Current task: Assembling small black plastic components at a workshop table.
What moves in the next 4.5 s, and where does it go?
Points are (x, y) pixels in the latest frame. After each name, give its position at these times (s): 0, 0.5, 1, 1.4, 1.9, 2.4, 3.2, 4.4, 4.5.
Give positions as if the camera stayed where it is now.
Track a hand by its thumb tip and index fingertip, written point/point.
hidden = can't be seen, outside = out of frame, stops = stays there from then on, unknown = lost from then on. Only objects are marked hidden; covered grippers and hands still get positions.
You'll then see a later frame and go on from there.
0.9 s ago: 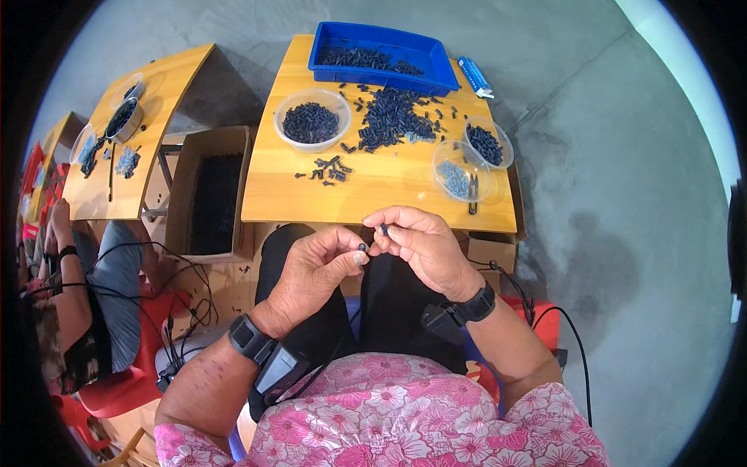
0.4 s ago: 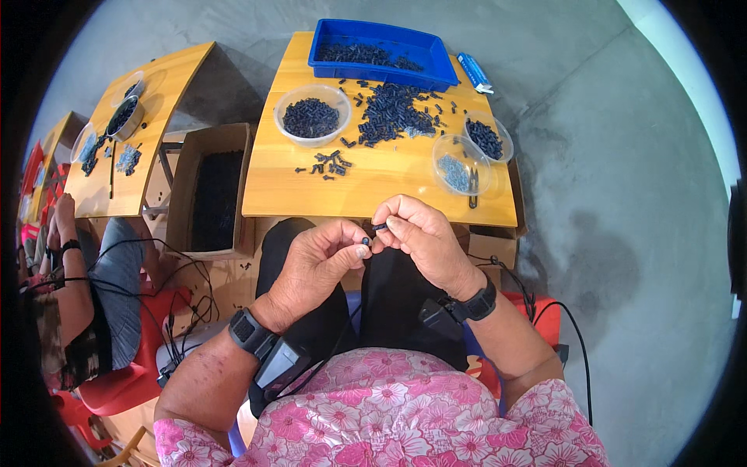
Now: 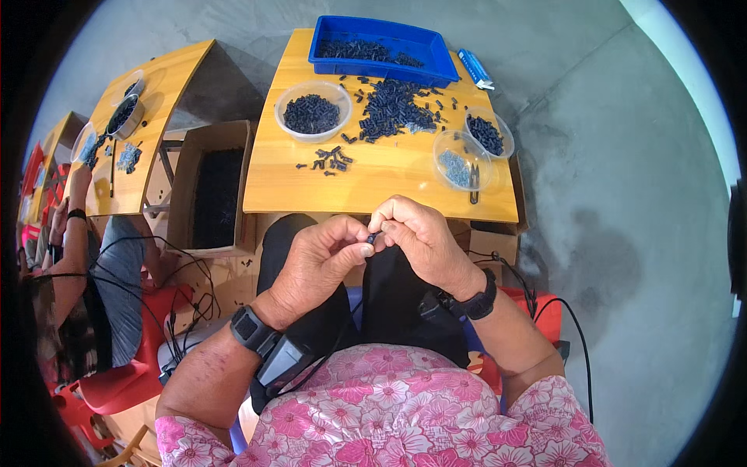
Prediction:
left hand: (368, 248)/(368, 246) (369, 251)/(368, 249) (371, 255)/(371, 253) (368, 246)/(369, 248) (366, 244)/(369, 243) (364, 242)/(368, 240) (359, 247)/(362, 233) (384, 259)/(376, 214) (385, 259)/(376, 213)
right hand: (387, 223)/(378, 229) (387, 230)/(379, 233) (384, 239)/(378, 238) (377, 228)/(374, 231) (374, 226)/(370, 231) (374, 229)/(367, 225) (373, 226)/(365, 249) (367, 251)/(362, 228) (367, 251)/(362, 228)

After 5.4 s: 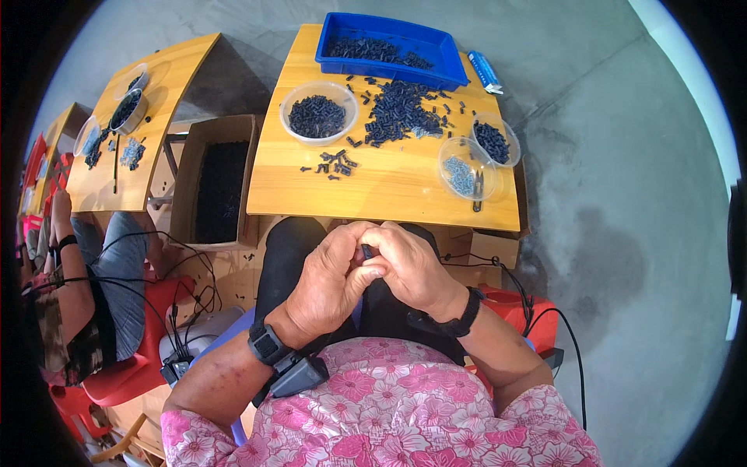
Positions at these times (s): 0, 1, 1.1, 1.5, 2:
left hand: (386, 269)/(376, 229) (202, 193)/(201, 186) (187, 191)/(182, 187) (287, 192)/(294, 180) (315, 225)/(320, 214)
right hand: (367, 267)/(365, 242) (372, 252)/(362, 233) (372, 248)/(365, 233) (401, 206)/(400, 201) (392, 178)/(389, 170)

